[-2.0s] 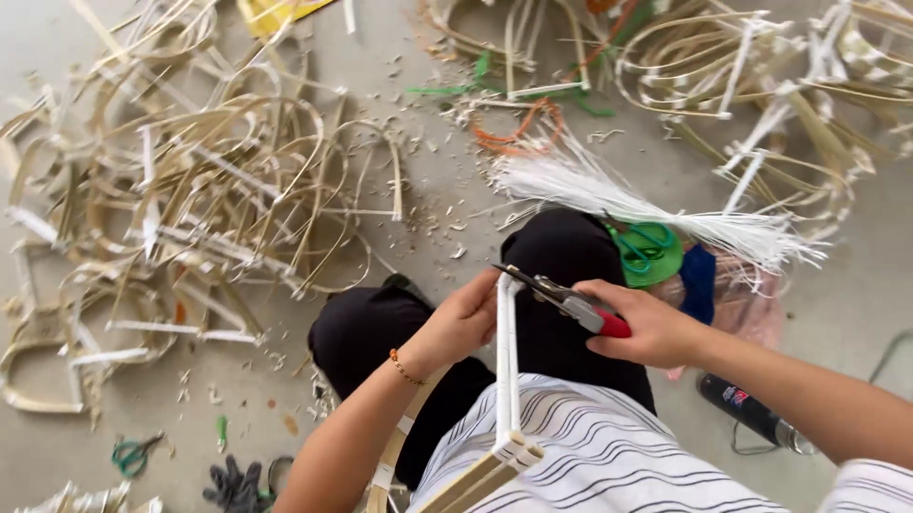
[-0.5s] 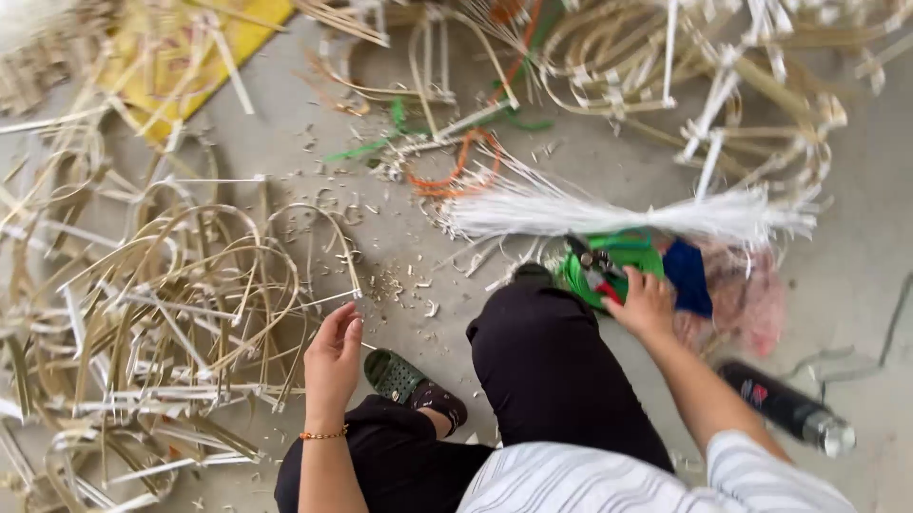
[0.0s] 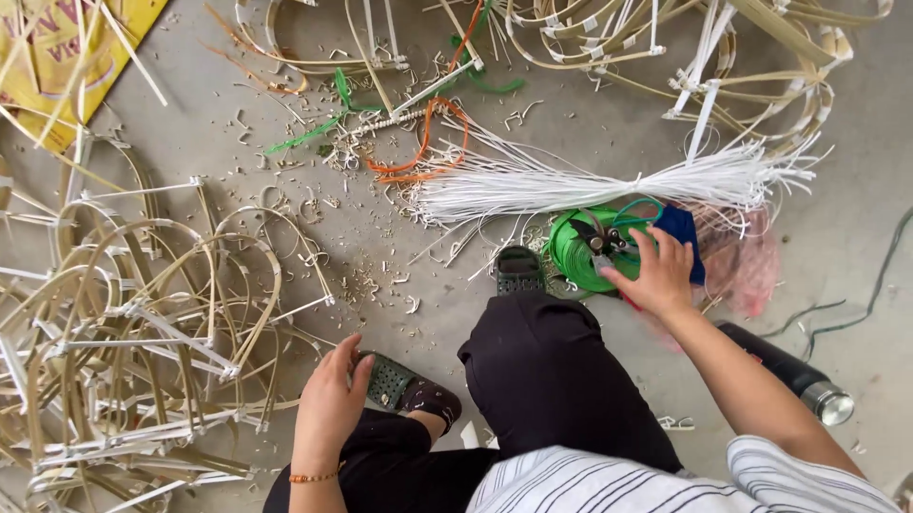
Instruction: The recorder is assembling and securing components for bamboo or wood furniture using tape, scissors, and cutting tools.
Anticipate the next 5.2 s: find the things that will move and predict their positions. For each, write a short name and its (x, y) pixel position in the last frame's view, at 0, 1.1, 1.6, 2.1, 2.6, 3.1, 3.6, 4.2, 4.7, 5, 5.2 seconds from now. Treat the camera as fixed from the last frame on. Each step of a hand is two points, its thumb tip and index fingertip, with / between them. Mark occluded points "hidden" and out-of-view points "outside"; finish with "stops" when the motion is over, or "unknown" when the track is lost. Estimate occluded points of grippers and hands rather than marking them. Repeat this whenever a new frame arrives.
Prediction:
U-shaped bamboo frame with white crossbar: hidden (483, 196) (482, 249) (446, 323) (422, 416) (602, 383) (574, 366) (634, 487) (620, 483) (597, 418) (477, 391)
U-shaped bamboo frame with cut tape: hidden (485, 201) (487, 254) (454, 323) (428, 407) (616, 396) (588, 375) (641, 491) (627, 487) (602, 420) (483, 392)
left hand: (370, 359)/(357, 338) (402, 316)/(389, 294) (409, 311)/(381, 276) (387, 394)/(378, 350) (382, 431)/(391, 386) outside outside (491, 440)/(487, 411) (485, 429)/(499, 427) (434, 401)/(468, 392) (349, 439)/(372, 404)
right hand: (606, 275)/(635, 230) (473, 233)/(452, 169) (473, 337)/(432, 281) (546, 423)/(515, 370) outside/(515, 500) (557, 355)/(529, 300) (542, 350)/(510, 320) (526, 378)/(507, 355) (520, 381)/(504, 361) (496, 332)/(475, 298) (589, 235)/(580, 209)

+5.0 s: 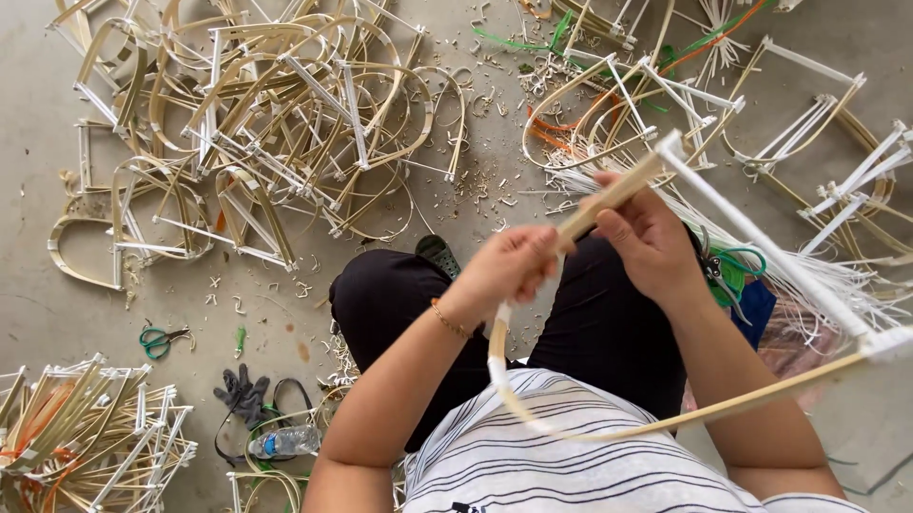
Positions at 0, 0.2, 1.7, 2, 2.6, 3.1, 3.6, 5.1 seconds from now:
red-handled pruning shears: hidden hidden (689, 278) (689, 278) (648, 286) (676, 272) (676, 272) hidden
large green-handled scissors: (732, 274) (732, 274) (732, 274) (732, 274) (732, 274) (739, 262) (752, 260) (494, 316)
U-shaped bamboo frame with white crossbar: (656, 313) (607, 216) (524, 218) (520, 227) (519, 229) (515, 234) (515, 216) (449, 211)
U-shaped bamboo frame with cut tape: (660, 316) (611, 219) (528, 221) (523, 230) (523, 232) (519, 237) (521, 217) (453, 210)
left hand: (546, 231)/(564, 249) (495, 199)/(512, 198) (499, 245)/(504, 254) (491, 244)/(500, 254) (489, 246)/(499, 256) (487, 251)/(499, 261) (486, 229)/(507, 222) (463, 248)/(495, 226)
right hand: (611, 218)/(609, 188) (718, 196)/(721, 175) (708, 300)/(722, 287) (703, 301)/(700, 288) (669, 309)/(671, 296) (718, 288)/(723, 267) (767, 270)/(774, 271) (554, 298)/(517, 346)

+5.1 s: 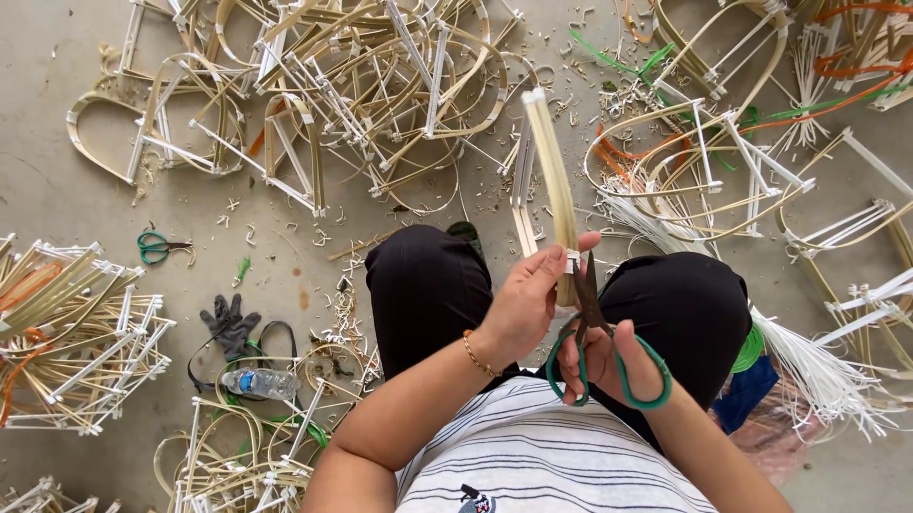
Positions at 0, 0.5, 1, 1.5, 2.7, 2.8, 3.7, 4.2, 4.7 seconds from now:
large green-handled scissors: (593, 328) (587, 341) (580, 335) (573, 339) (604, 329) (601, 323) (572, 333) (584, 335) (838, 361)
U-shaped bamboo frame with white crossbar: (549, 207) (520, 209) (547, 221) (560, 227) (594, 228) (596, 214) (553, 230) (562, 239) (582, 228)
U-shaped bamboo frame with cut tape: (555, 207) (527, 209) (552, 221) (566, 226) (600, 228) (602, 214) (559, 230) (568, 240) (588, 230)
left hand: (554, 247)/(589, 236) (535, 210)/(553, 182) (536, 198)/(562, 179) (545, 217)/(574, 197) (573, 279)/(610, 270) (584, 288)/(609, 270) (548, 218)/(576, 196) (552, 220)/(584, 200) (578, 234)/(594, 226)
right hand: (629, 324)/(567, 357) (634, 339)/(564, 343) (613, 342)/(553, 364) (582, 349)/(571, 378) (622, 328)/(593, 366) (611, 331)/(593, 363) (582, 344)/(566, 364) (617, 338)/(556, 355) (864, 402)/(765, 352)

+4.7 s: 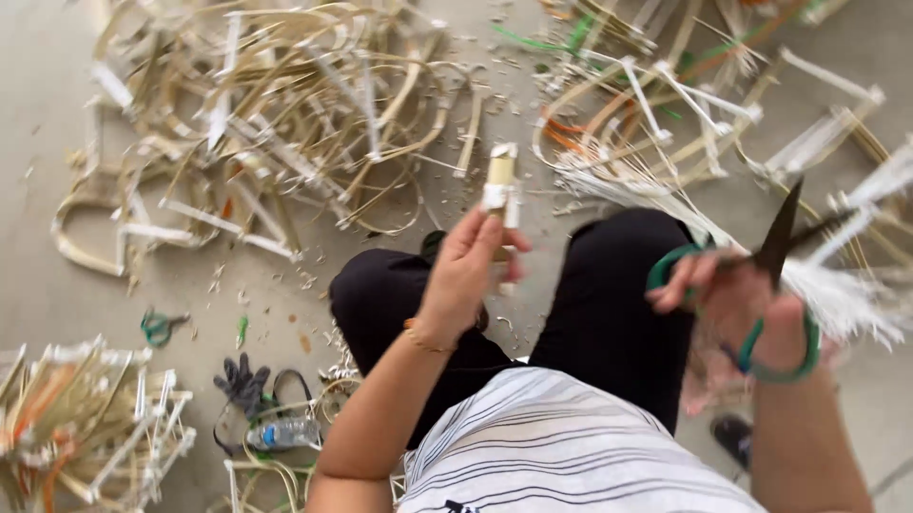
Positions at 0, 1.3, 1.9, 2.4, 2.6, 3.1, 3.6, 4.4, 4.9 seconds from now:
large green-handled scissors: (763, 271) (715, 278) stops
U-shaped bamboo frame with white crossbar: (501, 214) (556, 192) (507, 183) (450, 139) (455, 116) (437, 141) (421, 142) (396, 164) (133, 489)
U-shaped bamboo frame with cut tape: (506, 214) (571, 197) (643, 154) (553, 219) (563, 286) (569, 291) (558, 284) (524, 236) hidden
left hand: (496, 222)/(514, 208) (487, 226)/(499, 231) (476, 211)/(489, 197) (493, 220)/(518, 201) (529, 239)/(547, 209) (533, 241)/(522, 242) (525, 245)/(525, 248) (395, 229)/(478, 245) (176, 503)/(166, 476)
right hand: (793, 304)/(701, 281) (549, 235)/(543, 240) (552, 268)/(547, 255) (560, 314)/(549, 314) (666, 303)/(631, 329) (733, 335)/(608, 251) (680, 317)/(607, 266) (641, 262)/(628, 241) (426, 301)/(411, 265)

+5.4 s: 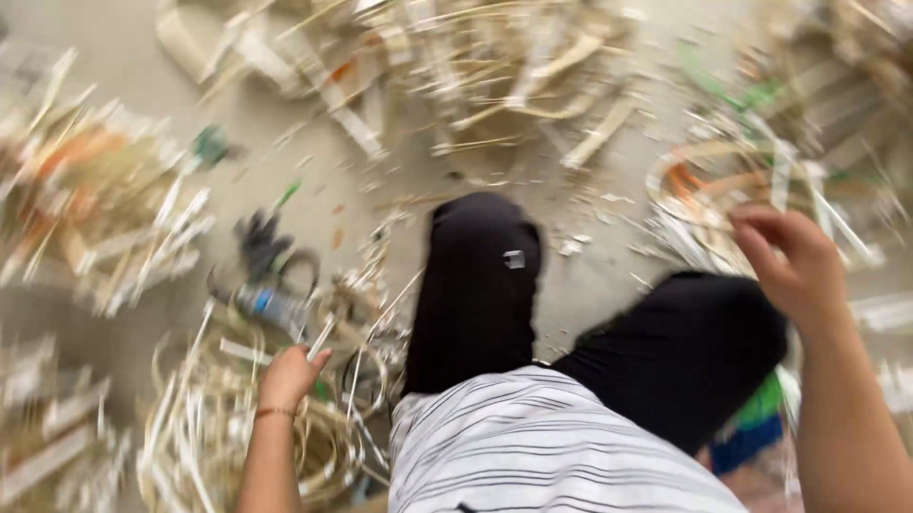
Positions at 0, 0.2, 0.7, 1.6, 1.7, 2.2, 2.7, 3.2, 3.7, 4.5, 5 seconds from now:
U-shaped bamboo frame with white crossbar: outside outside (753, 151) outside hidden hidden hidden outside (548, 60) hidden hidden
U-shaped bamboo frame with double white crossbar: (807, 228) (807, 228) (807, 228) (807, 228) (807, 228) (807, 228) (807, 228) (807, 228) (787, 238) (762, 251) outside
small U-shaped bamboo frame with white crossbar: hidden hidden hidden hidden hidden hidden hidden hidden hidden (728, 226) (738, 204)
left hand: (328, 347)/(304, 346) (423, 243)/(404, 216) (520, 204)/(509, 187) (687, 247)/(701, 242) (676, 256)/(693, 234) (653, 347)/(687, 302) (666, 330)/(686, 261) (606, 204)/(600, 207) (435, 67)/(439, 70) (560, 222)/(554, 203) (614, 231)/(616, 213)
right hand: (742, 232)/(742, 223) (767, 226)/(761, 222) (690, 223)/(682, 242) (891, 410)/outside (895, 386)/outside (868, 368)/(895, 364) (778, 347)/(800, 326) (672, 399)/(723, 389) (812, 335)/(896, 316) (741, 278)/(734, 284) (910, 408)/(901, 412)

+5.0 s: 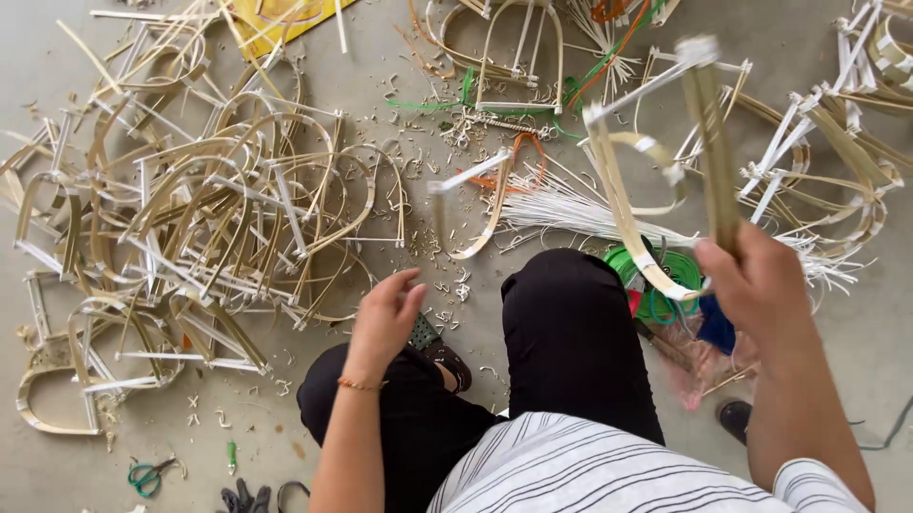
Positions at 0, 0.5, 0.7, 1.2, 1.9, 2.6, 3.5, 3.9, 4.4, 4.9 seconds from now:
red-handled pruning shears: (635, 292) (635, 292) (635, 292) (635, 292) (635, 292) (635, 292) (635, 292) (635, 292) (635, 292) (619, 279)
U-shaped bamboo frame with double white crossbar: (663, 178) (514, 297) (492, 293) (523, 220) (566, 261) (477, 350) (405, 408) (423, 420) (433, 398) (423, 362)
small U-shaped bamboo frame with white crossbar: (471, 207) (447, 194) (440, 190) (424, 182) stops
U-shaped bamboo frame with white crossbar: (638, 168) (630, 142) stops
left hand: (423, 290)/(416, 271) (444, 298)/(454, 263) (437, 301)/(445, 267) (428, 330)/(425, 287) (463, 394)/(456, 353) (369, 317)/(368, 309) (482, 410)/(476, 371) (508, 429)/(502, 418) (500, 425)/(497, 401) (439, 335)/(438, 290)
right hand: (704, 245)/(706, 249) (569, 395)/(581, 384) (545, 409)/(560, 408) (570, 315)/(560, 310) (547, 299)/(532, 263) (547, 342)/(532, 297) (542, 367)/(540, 378) (530, 408)/(529, 423) (513, 415)/(521, 418) (614, 292)/(628, 277)

